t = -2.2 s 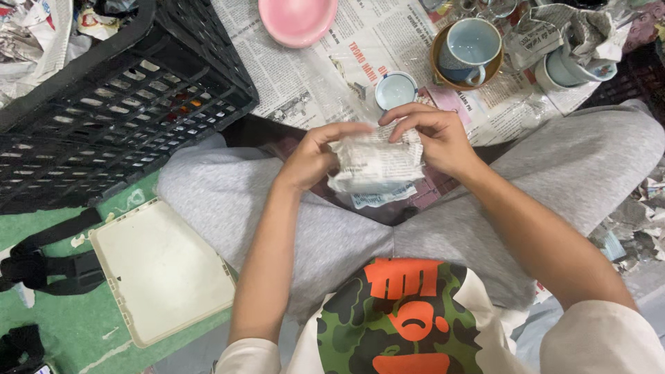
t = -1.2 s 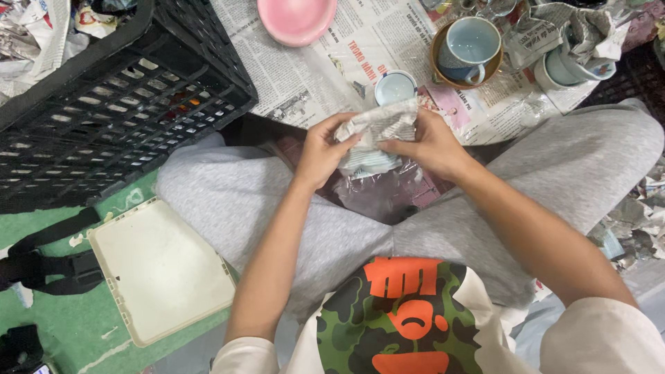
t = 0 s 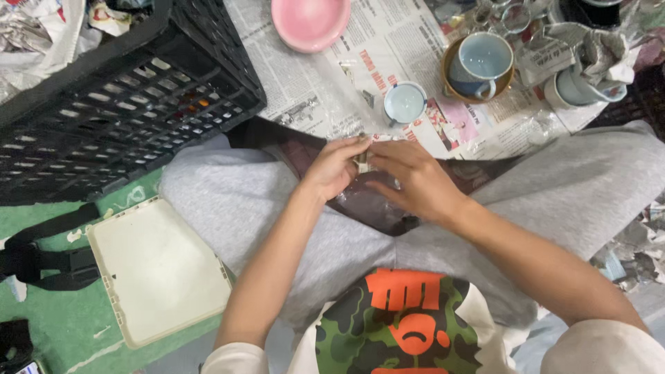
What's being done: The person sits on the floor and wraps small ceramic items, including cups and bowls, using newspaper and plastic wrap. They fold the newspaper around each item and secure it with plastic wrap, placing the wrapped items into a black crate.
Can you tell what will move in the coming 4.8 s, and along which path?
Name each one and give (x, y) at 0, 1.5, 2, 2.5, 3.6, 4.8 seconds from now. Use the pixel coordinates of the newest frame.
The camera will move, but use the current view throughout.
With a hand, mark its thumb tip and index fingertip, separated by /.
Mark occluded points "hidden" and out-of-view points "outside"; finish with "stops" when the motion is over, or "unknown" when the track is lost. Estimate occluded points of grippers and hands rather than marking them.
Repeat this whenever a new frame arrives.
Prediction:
newspaper piece with pale blue patch: (364, 160) (412, 95) hidden hidden hidden hidden
left hand: (364, 137)/(375, 140) (363, 130)/(367, 117) (363, 139)/(365, 122) (362, 142)/(362, 121) (363, 146)/(361, 125) (342, 117)/(334, 96)
right hand: (374, 184)/(371, 155) (403, 125)/(400, 107) unknown

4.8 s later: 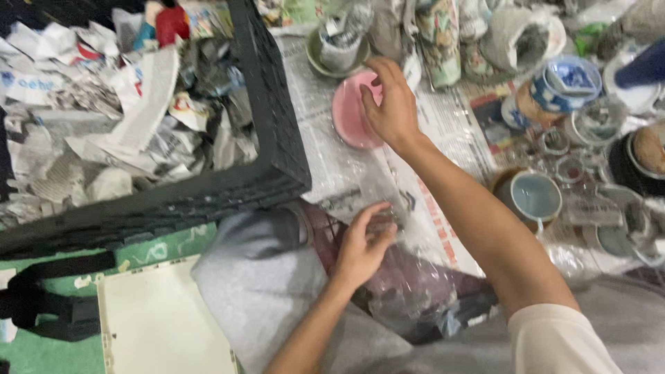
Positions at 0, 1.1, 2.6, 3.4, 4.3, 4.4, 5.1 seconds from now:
newspaper piece with blue lettering: hidden (382, 80) (429, 282) (434, 295) (431, 300) (430, 302) (426, 293)
left hand: (393, 230)/(388, 205) (395, 233)/(390, 200) (418, 303)/(412, 253) (436, 319)/(441, 283) (433, 304)/(433, 283) (431, 301)/(433, 282) (416, 281)/(417, 267)
right hand: (366, 88)/(367, 62) (406, 102)/(418, 86) (463, 296)/(471, 283) (458, 300)/(465, 276) (456, 300)/(454, 288) (453, 301)/(453, 282) (451, 299)/(439, 277)

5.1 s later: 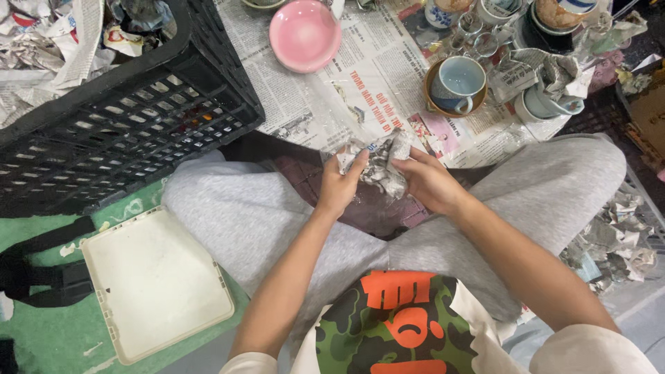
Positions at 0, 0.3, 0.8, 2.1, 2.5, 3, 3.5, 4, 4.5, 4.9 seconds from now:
newspaper piece with blue lettering: (377, 165) (378, 164) (382, 154) (356, 142) (358, 139) (340, 140) (342, 144) (358, 164) (390, 183) (387, 187)
small clear glass: hidden hidden hidden hidden (419, 153) (413, 152) (400, 116) (402, 102) stops
left hand: (365, 154)/(367, 147) (366, 153)/(368, 146) (359, 149)/(361, 143) (317, 131)/(312, 115) (339, 148)/(341, 135) (328, 146)/(325, 139) (314, 143)/(323, 141) (348, 162)/(345, 150) (334, 163)/(360, 119) (373, 181)/(381, 150)
right hand: (396, 159)/(386, 150) (396, 157)/(388, 150) (404, 153)/(398, 142) (403, 155)/(405, 140) (407, 149)/(407, 134) (412, 140)/(408, 133) (382, 119)/(390, 102) (407, 140)/(419, 101) (413, 169)/(414, 166) (416, 166)/(406, 148)

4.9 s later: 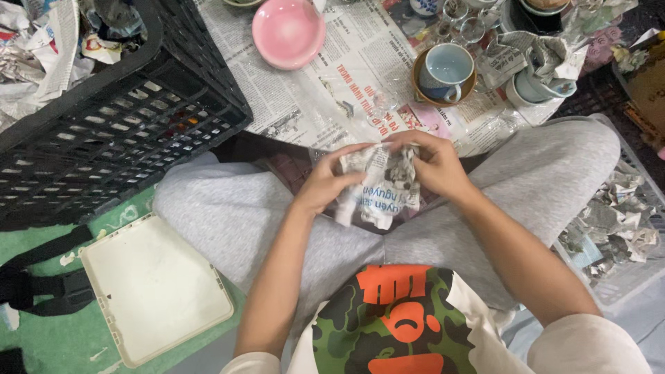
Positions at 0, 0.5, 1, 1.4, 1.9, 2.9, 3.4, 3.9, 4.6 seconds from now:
newspaper piece with blue lettering: (378, 184) (373, 174) (373, 162) (375, 173) (378, 174) (388, 199) (387, 186) (389, 186) (375, 174)
left hand: (364, 178)/(370, 147) (358, 176)/(369, 152) (346, 156)/(364, 141) (362, 171)/(361, 152) (369, 165)/(369, 156) (366, 221)/(383, 204) (365, 208)/(388, 207) (383, 207)/(392, 191) (371, 178)/(378, 173)
right hand: (406, 161)/(396, 144) (393, 174)/(385, 154) (400, 162)/(391, 151) (390, 160)/(386, 161) (378, 187)/(376, 156) (401, 205)/(394, 192) (404, 168)/(383, 158) (392, 179)/(389, 157) (387, 176)/(383, 152)

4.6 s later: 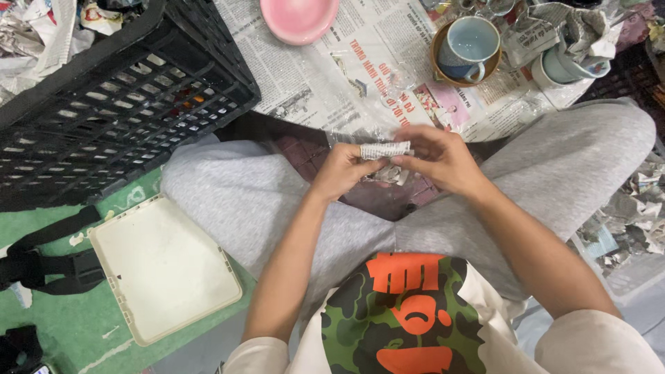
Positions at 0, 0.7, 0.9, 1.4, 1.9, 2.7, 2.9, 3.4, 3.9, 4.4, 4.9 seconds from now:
newspaper piece with blue lettering: (387, 160) (396, 153) (395, 160) (389, 155) (387, 152) (399, 151) (401, 152) (423, 105) (404, 82) (396, 83) (408, 74)
left hand: (381, 164)/(389, 159) (373, 152)/(373, 138) (380, 158)/(390, 141) (377, 156)/(383, 141) (375, 154)/(378, 143) (381, 151)/(389, 146) (384, 153)/(388, 146) (377, 138)/(387, 135) (374, 137)/(379, 132) (378, 143)/(383, 139) (375, 144)/(380, 137)
right hand: (399, 162)/(396, 137) (413, 145)/(409, 135) (416, 149)/(408, 144) (404, 156)/(398, 135) (400, 168)/(391, 149) (411, 152)/(407, 144) (409, 154)/(403, 145) (419, 104)/(415, 96) (400, 89)/(399, 76) (403, 83)/(399, 75) (401, 90)/(407, 61)

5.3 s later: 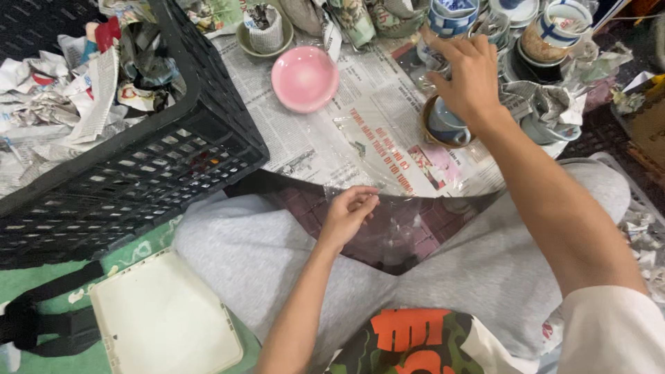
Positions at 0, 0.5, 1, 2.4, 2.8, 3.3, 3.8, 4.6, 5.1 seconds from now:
small clear glass: (430, 79) (435, 79) (432, 80) (434, 94) stops
newspaper-wrapped cup: (264, 28) (264, 28) (264, 28) (264, 28) (255, 28) (316, 132) (374, 228) (394, 223) (396, 224)
left hand: (376, 200)/(378, 192) (378, 201)/(378, 191) (376, 202)/(378, 193) (305, 124)/(294, 104) (283, 109)/(277, 101) (316, 145)/(315, 113) (378, 249)/(367, 201) (361, 221)/(365, 212) (357, 223)/(363, 211)
right hand: (433, 78)/(436, 46) (432, 85)/(432, 64) (430, 87)/(433, 66) (272, 65)/(261, 40) (264, 54)/(256, 42) (340, 155)/(336, 136) (393, 258)/(385, 228) (414, 237)/(401, 233) (429, 221)/(412, 224)

